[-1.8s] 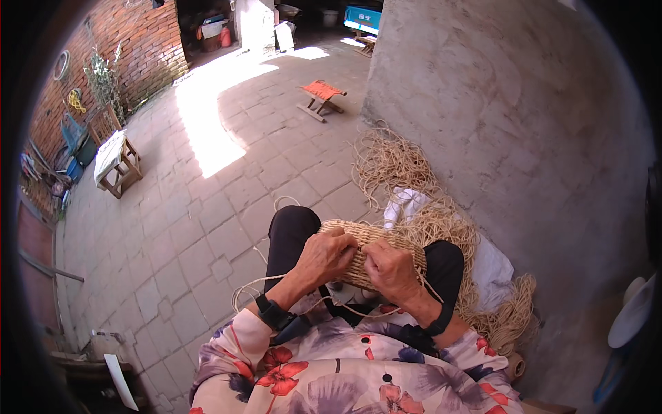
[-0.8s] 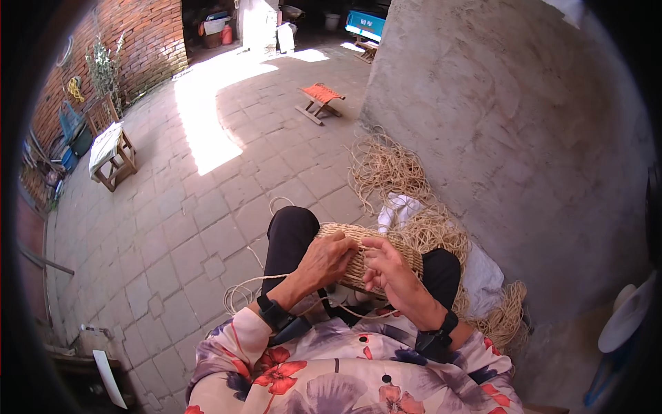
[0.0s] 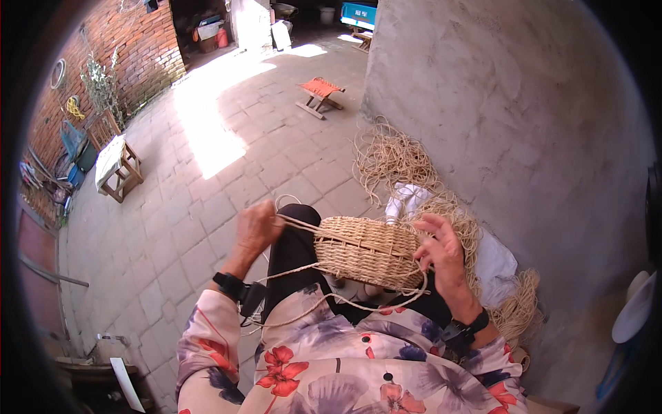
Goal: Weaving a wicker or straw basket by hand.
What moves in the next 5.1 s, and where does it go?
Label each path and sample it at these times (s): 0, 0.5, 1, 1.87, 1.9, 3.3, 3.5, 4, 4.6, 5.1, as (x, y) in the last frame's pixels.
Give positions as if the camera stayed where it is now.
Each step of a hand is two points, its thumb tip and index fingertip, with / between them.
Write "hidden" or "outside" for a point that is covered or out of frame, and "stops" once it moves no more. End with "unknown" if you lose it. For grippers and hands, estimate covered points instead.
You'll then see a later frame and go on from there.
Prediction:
woven straw basket: (367, 253) (371, 253) (371, 253) (371, 255) (373, 255) (386, 252) (386, 252) (363, 252) (362, 254) (368, 255)
long straw weaving cord: (336, 297) (284, 257) (225, 248) (306, 246) (304, 244) (322, 266) (324, 288) (358, 283) (340, 287) (336, 296)
left hand: (274, 214)/(269, 215) (236, 231)/(235, 227) (140, 245)/(135, 250) (304, 248)/(302, 249) (299, 246)/(296, 248) (336, 274)/(349, 267) (333, 249)/(339, 245) (340, 243)/(341, 240) (344, 243)/(347, 236) (354, 214)/(352, 208)
right hand: (423, 239)/(424, 217) (443, 246)/(440, 242) (445, 250)/(440, 247) (431, 271)/(425, 265) (431, 272)/(424, 266) (388, 213)/(327, 190) (354, 252)/(326, 248) (377, 241)/(374, 236) (357, 241)/(357, 238) (360, 243)/(361, 237)

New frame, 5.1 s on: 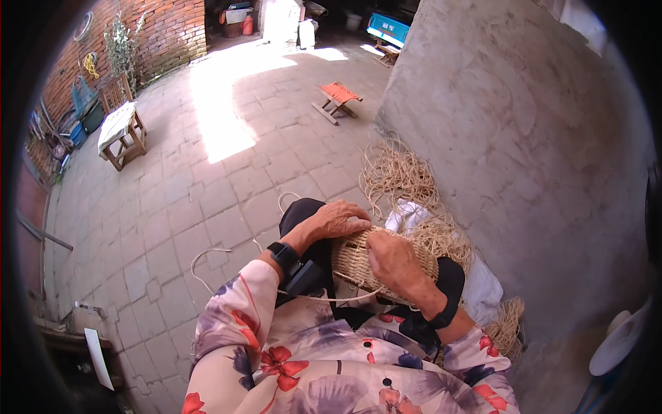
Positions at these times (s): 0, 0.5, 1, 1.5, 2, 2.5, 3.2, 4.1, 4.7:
woven straw basket: (376, 263) (379, 259) (372, 257) (370, 263) (383, 263) (383, 263) (390, 265) (397, 264) (388, 265)
long straw weaving cord: (341, 299) (338, 298) (363, 285) (413, 292) (380, 309) (378, 309) (380, 310) (406, 290) (381, 307)
left hand: (367, 222)/(365, 216) (335, 255)/(346, 233) (363, 280)/(362, 278) (400, 319)/(399, 310) (394, 284)/(395, 280) (392, 272)/(396, 268) (399, 277)/(399, 271) (394, 301)/(393, 294) (392, 268)/(394, 263)
right hand: (372, 251)/(374, 245) (374, 252)/(375, 246) (377, 248)/(377, 242) (418, 278)/(417, 274) (412, 281)/(413, 276) (406, 275)/(407, 264) (437, 249)/(433, 239) (436, 250)/(415, 238) (412, 274)/(415, 266)

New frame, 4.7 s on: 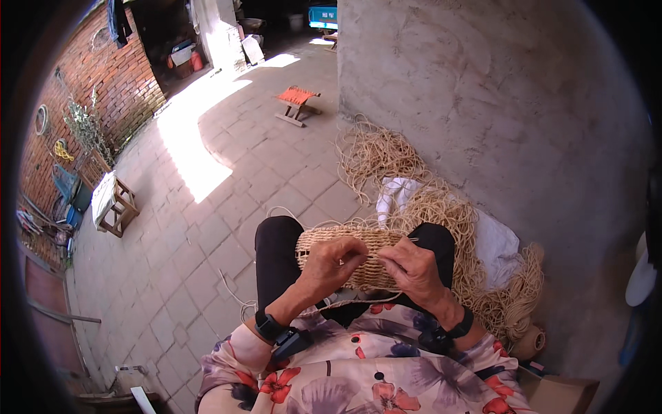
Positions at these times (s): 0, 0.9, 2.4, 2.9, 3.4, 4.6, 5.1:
long straw weaving cord: (360, 301) (359, 302) (342, 304) (344, 319) (324, 314) (338, 309) (341, 310)
left hand: (362, 259)/(363, 253) (351, 261)/(350, 258) (304, 247)/(300, 247) (288, 259)/(291, 249) (284, 255)/(287, 247) (334, 254)/(333, 250) (339, 259)/(340, 254)
right hand: (384, 260)/(382, 251) (370, 262)/(372, 263) (434, 245)/(435, 233) (420, 257)/(422, 249) (355, 238)/(354, 220) (352, 259)/(357, 258) (349, 267)/(347, 272)

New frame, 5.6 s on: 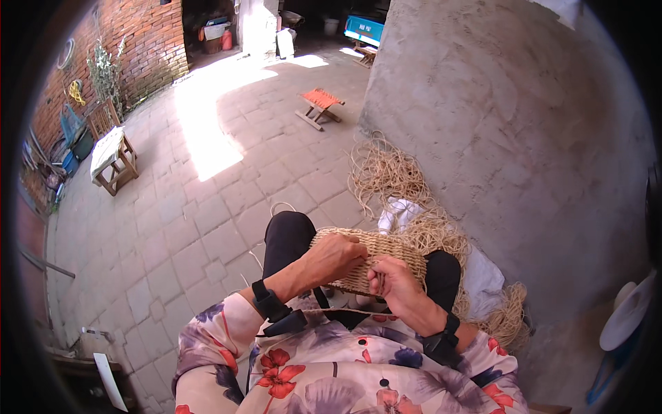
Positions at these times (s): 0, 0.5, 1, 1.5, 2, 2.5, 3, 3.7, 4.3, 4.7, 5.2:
long straw weaving cord: (346, 310) (350, 309) (350, 309) (350, 308) (358, 309) (349, 319) (332, 310) (336, 317) (437, 311) (288, 249) (270, 234)
left hand: (360, 260)/(361, 257) (361, 262)/(362, 258) (359, 260)/(359, 258) (332, 245)/(327, 240) (316, 226)/(314, 228) (329, 262)/(326, 251) (264, 234)/(260, 235) (306, 244)/(304, 244) (323, 256)/(326, 250) (341, 251)/(342, 246) (228, 228)/(225, 227)
right hand: (374, 264)/(372, 268) (375, 261)/(382, 263) (379, 263)/(371, 266) (423, 254)/(429, 233) (426, 260)/(426, 255) (426, 261)/(425, 258) stops

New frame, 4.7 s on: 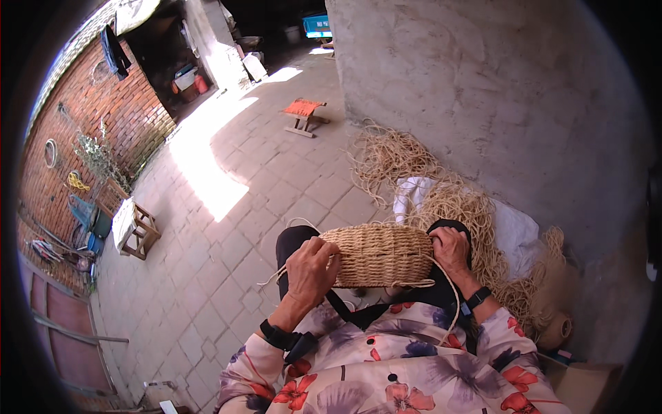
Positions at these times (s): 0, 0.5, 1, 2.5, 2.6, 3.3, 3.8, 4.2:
woven straw basket: (374, 255) (376, 256) (375, 256) (350, 261) (350, 261) (354, 260) stops
long straw weaving cord: (284, 269) (277, 256) (301, 264) (313, 311) (316, 307) (350, 292) (346, 294) (352, 298)
left hand: (336, 257)/(334, 252) (237, 263)/(234, 263) (294, 272)/(288, 258) (281, 264)/(286, 250) (285, 257)/(290, 244) (344, 254)/(343, 251) (344, 250)/(344, 245) (341, 253)/(340, 249)
right hand: (436, 239)/(434, 237) (438, 242)/(436, 240) (426, 250)/(421, 248) (317, 285)/(301, 262) (329, 273)/(317, 255) (361, 251)/(364, 250) (362, 251)/(367, 250) (358, 256)/(365, 253)

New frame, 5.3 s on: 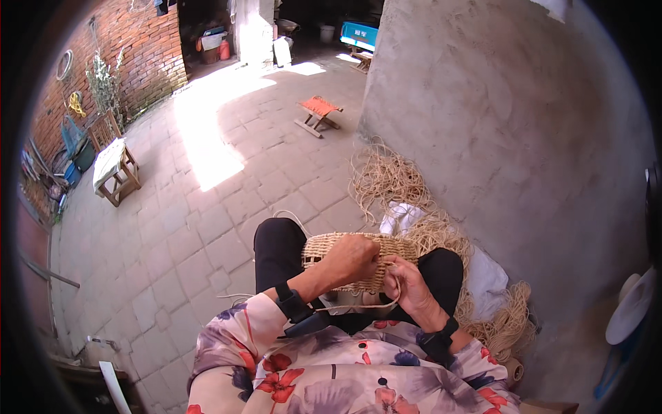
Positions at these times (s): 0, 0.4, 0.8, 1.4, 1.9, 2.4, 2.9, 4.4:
woven straw basket: (361, 261) (376, 259) (396, 258) (370, 260) (369, 262) (371, 261) (359, 261) (387, 261)
long straw weaving cord: (367, 306) (372, 290) (354, 305) (357, 299) (356, 296) (352, 295) (347, 297) (378, 239)
left hand: (370, 263)/(370, 257) (369, 260)/(361, 257) (354, 236)/(347, 227) (354, 261)/(353, 256) (364, 255)/(361, 252) (355, 257)/(355, 254) (374, 259)/(373, 256) (354, 226)/(355, 213)
right hand: (391, 268)/(381, 260) (423, 249)/(425, 235) (347, 250)/(346, 225) (386, 255)/(383, 250) (377, 254)/(378, 253) (363, 269)/(361, 275) (393, 268)/(386, 260) (389, 256)/(387, 239)

